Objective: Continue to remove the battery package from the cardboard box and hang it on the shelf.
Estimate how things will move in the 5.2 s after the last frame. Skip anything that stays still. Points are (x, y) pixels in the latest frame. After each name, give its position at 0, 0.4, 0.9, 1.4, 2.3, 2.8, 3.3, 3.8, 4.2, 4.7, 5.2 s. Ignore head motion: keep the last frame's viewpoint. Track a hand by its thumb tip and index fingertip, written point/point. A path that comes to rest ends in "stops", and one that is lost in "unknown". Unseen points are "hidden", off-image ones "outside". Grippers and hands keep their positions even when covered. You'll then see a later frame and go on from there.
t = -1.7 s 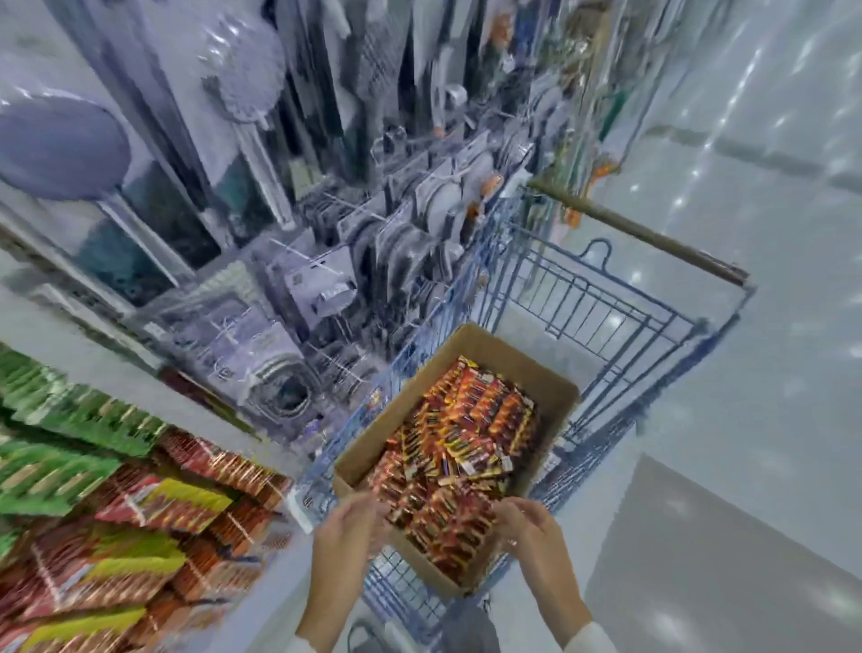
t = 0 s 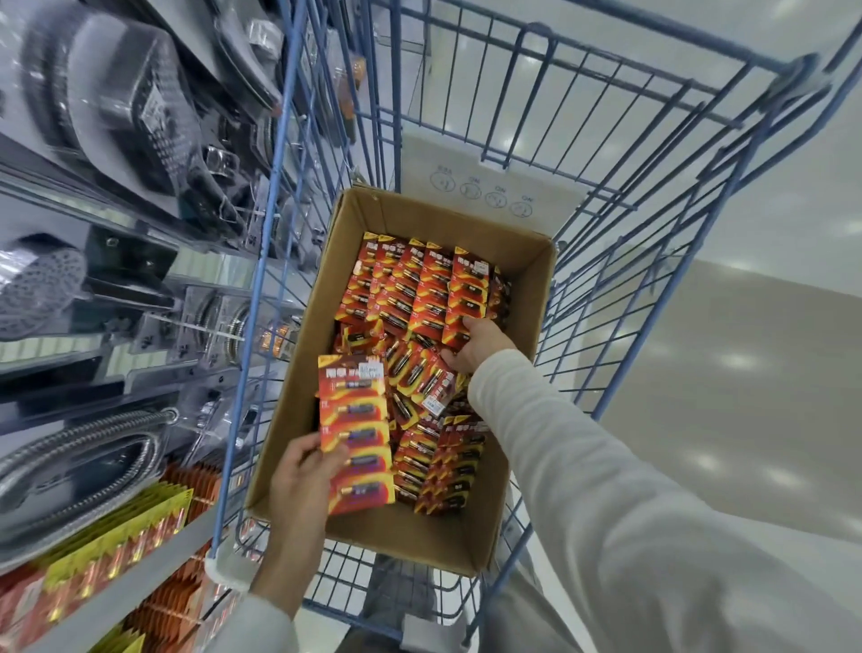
red and yellow battery pack: (356, 434) (345, 461) (230, 627) outside hidden hidden hidden hidden hidden hidden hidden
red and yellow battery pack: (466, 299) (472, 316) (381, 501) hidden hidden hidden hidden hidden hidden hidden hidden
left hand: (345, 450)/(337, 437) (338, 481)/(325, 466) outside unknown
right hand: (461, 324)/(461, 328) (464, 325)/(471, 330) (386, 601)/(376, 482) unknown

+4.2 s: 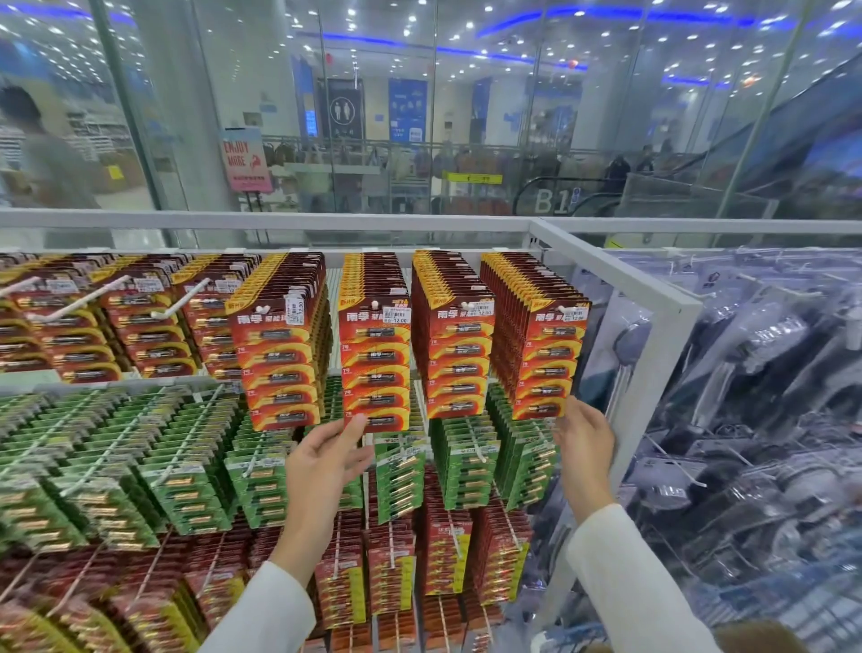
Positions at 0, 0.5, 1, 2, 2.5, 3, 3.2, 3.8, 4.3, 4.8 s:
red and yellow battery pack: hidden hidden hidden outside outside outside outside outside outside (730, 649)
left hand: (363, 421)/(354, 418) (386, 578)/(392, 575) outside outside outside outside outside outside outside outside/(691, 651)
right hand: (562, 398)/(561, 400) (587, 579)/(581, 575) outside outside outside outside outside outside outside outside

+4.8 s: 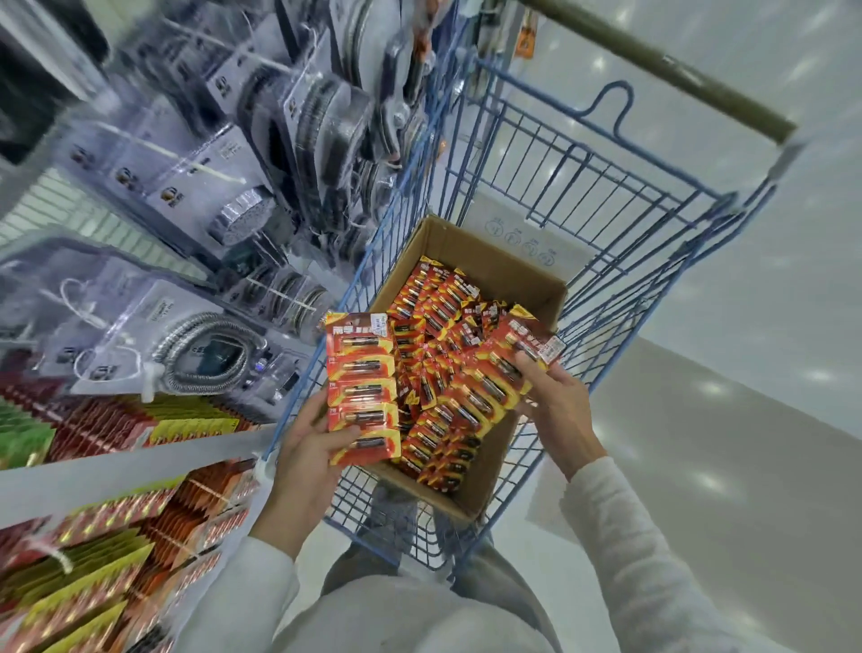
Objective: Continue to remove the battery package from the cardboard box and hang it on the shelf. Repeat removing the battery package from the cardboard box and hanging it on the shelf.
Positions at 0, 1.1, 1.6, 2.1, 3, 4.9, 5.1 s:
red and yellow battery pack: (361, 388) outside outside hidden hidden hidden hidden
red and yellow battery pack: (498, 373) outside outside hidden hidden hidden hidden
left hand: (358, 436)/(348, 389) outside unknown
right hand: (516, 353)/(513, 351) outside outside unknown

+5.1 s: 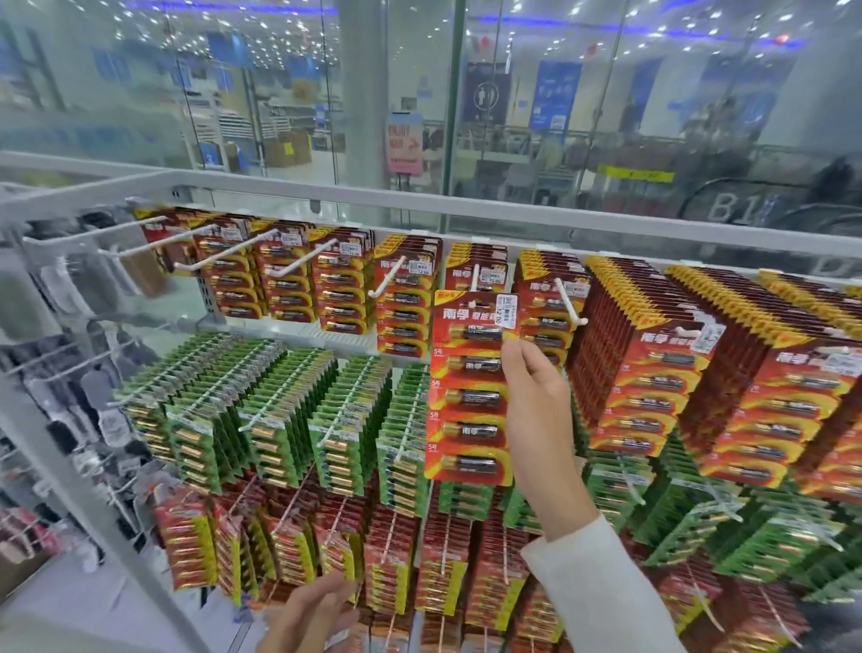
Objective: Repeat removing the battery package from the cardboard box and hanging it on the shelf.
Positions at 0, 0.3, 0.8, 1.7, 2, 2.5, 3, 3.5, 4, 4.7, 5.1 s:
red and yellow battery pack: (471, 386) hidden hidden (472, 316) stops

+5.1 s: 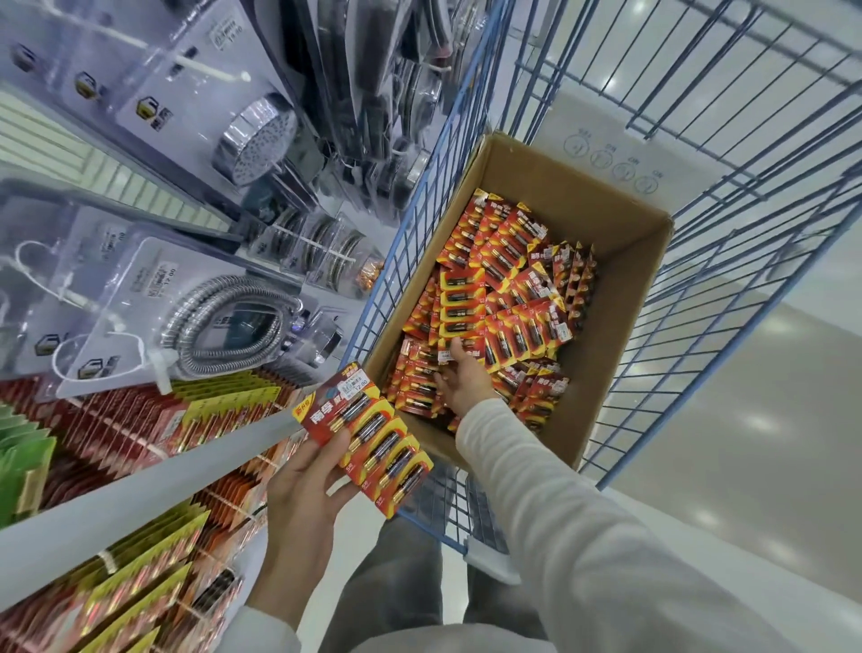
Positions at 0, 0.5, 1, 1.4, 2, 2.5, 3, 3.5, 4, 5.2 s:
red and yellow battery pack: (364, 438) (386, 431) (381, 435) (366, 576) outside hidden hidden hidden hidden hidden
red and yellow battery pack: (515, 337) (518, 316) (530, 304) (530, 377) outside outside hidden hidden hidden hidden
left hand: (343, 434)/(342, 422) (372, 430)/(370, 418) (360, 433)/(360, 415) (311, 602)/(327, 546) outside unknown
right hand: (449, 340)/(451, 355) (546, 333)/(542, 333) (576, 307)/(562, 306) (630, 363)/(567, 350) outside unknown

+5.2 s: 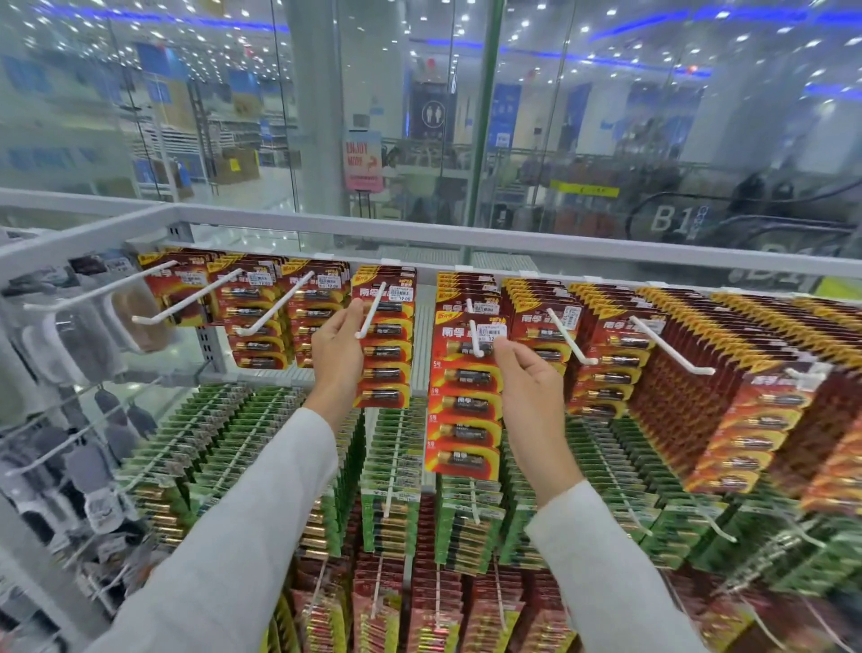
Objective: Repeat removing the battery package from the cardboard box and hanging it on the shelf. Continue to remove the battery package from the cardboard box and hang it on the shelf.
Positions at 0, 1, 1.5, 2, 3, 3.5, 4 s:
red and yellow battery pack: (466, 394) (463, 354) hidden hidden hidden hidden hidden
left hand: (358, 300)/(381, 308) (367, 451)/(378, 443) unknown
right hand: (501, 338)/(477, 367) (575, 514)/(568, 509) unknown

